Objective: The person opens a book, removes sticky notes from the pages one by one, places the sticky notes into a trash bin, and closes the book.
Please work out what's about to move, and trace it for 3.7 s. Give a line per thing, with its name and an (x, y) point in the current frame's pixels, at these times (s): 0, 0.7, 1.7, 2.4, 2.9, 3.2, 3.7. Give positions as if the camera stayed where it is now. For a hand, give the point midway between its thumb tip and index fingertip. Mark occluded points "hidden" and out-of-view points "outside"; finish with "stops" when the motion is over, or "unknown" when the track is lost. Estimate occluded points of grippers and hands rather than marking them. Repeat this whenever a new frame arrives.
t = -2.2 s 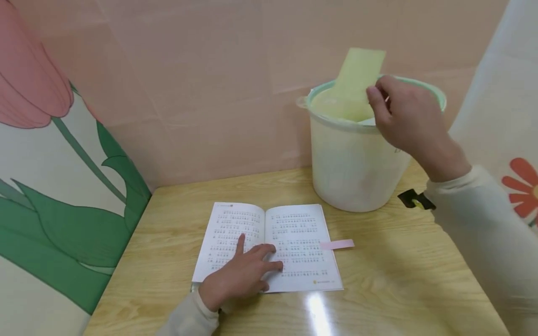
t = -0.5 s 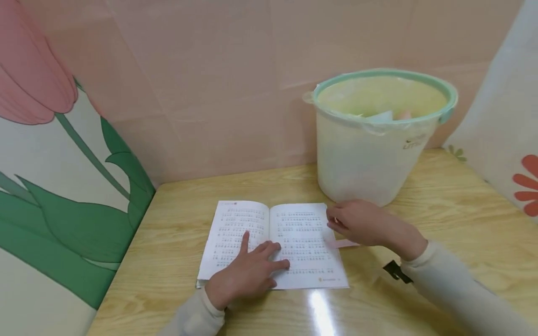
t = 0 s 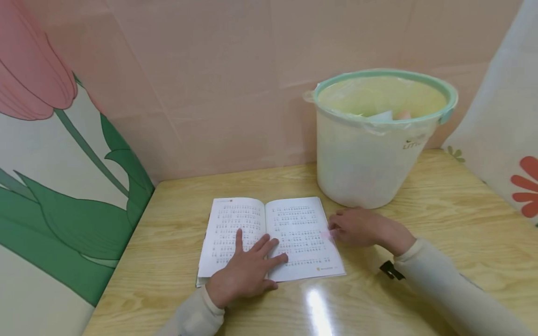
pink sticky note strip: (330, 235) (326, 230) hidden (316, 241) (314, 232) (319, 221) (314, 170)
right hand: (347, 232) (351, 232) (343, 246) (343, 243) (343, 235) (347, 227) (350, 185)

